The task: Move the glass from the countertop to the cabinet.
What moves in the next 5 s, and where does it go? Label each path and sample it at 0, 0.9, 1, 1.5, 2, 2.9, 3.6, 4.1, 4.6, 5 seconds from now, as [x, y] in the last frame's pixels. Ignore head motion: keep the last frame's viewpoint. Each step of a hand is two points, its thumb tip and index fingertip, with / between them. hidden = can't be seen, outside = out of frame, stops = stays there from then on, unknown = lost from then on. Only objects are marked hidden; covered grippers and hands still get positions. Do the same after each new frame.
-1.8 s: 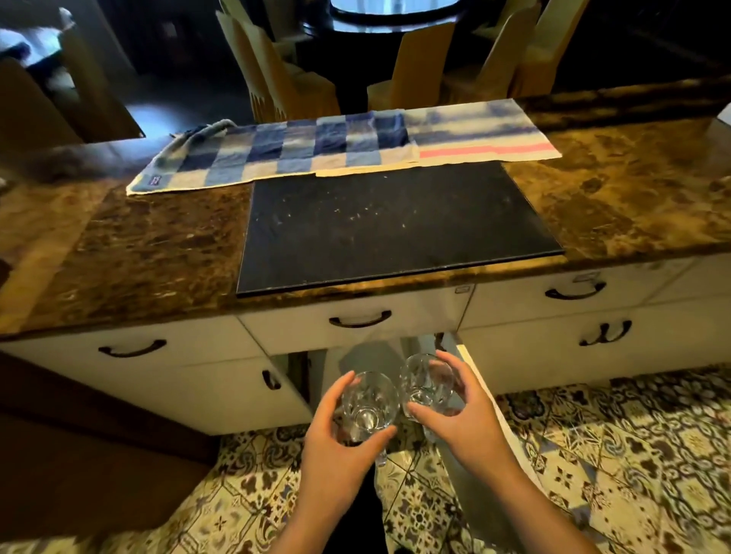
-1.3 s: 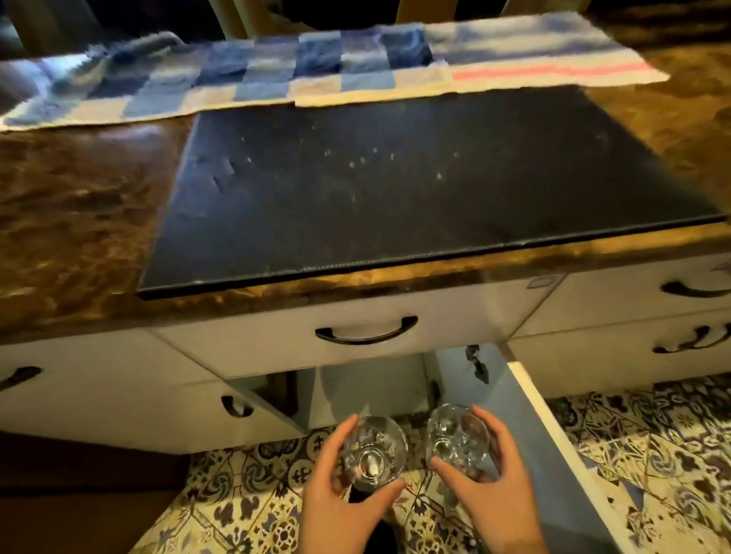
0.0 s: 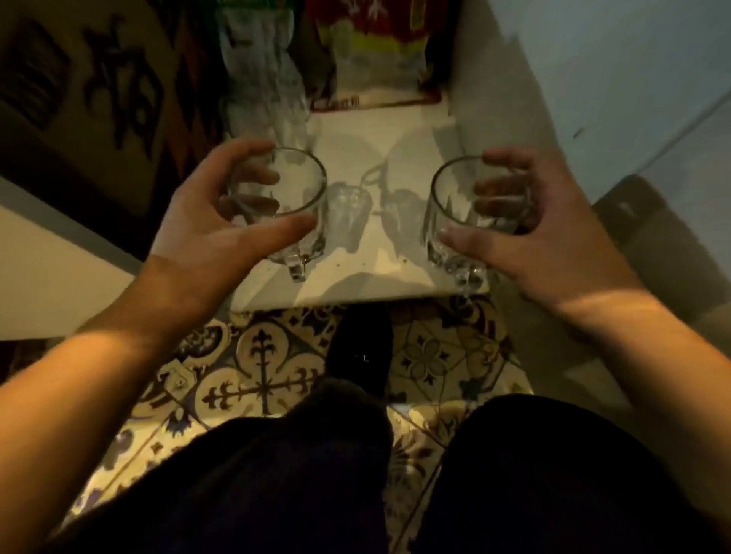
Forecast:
clear glass mug: [284, 209] [352, 183] [350, 169] [357, 120] [356, 100] [355, 106] stops
clear glass mug: [472, 217] [400, 188] [400, 174] [401, 122] [402, 101] [401, 109] stops
left hand: [317, 211]/[278, 137] [371, 198]/[344, 163] [368, 184]/[341, 148] [374, 140]/[348, 103] [368, 117]/[346, 83] [385, 185]/[364, 140] [395, 299]/[375, 240] [385, 334]/[377, 263] [361, 298]/[351, 187] [381, 227]/[360, 71]
right hand: [449, 231]/[482, 149] [381, 200]/[409, 166] [383, 185]/[412, 152] [385, 133]/[414, 101] [389, 110]/[412, 79] [396, 185]/[425, 144] [399, 304]/[401, 244] [399, 347]/[402, 284] [407, 333]/[416, 222] [414, 235]/[437, 60]

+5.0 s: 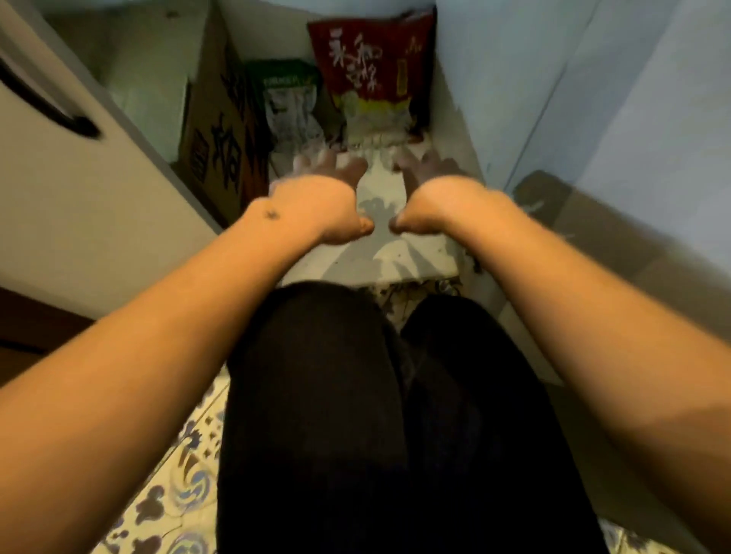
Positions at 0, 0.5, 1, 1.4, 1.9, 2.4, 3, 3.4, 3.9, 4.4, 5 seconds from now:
white cabinet door: [645, 217] [645, 217] [645, 217] [645, 217] [645, 217] [645, 217] [686, 309] [688, 303] [640, 315] [511, 280] [420, 165]
left hand: [371, 221]/[360, 157] [404, 179]/[382, 103] unknown
right hand: [386, 225]/[393, 149] [398, 176]/[427, 117] unknown

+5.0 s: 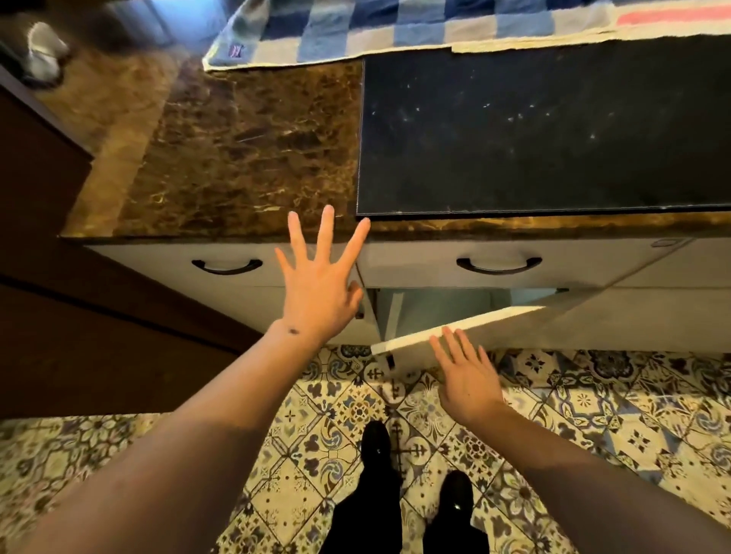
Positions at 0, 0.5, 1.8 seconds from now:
white cabinet door: [480, 334] [457, 325] [461, 309]
right hand: [444, 379]/[435, 328] [412, 360]/[431, 312] [409, 326]/[424, 301]

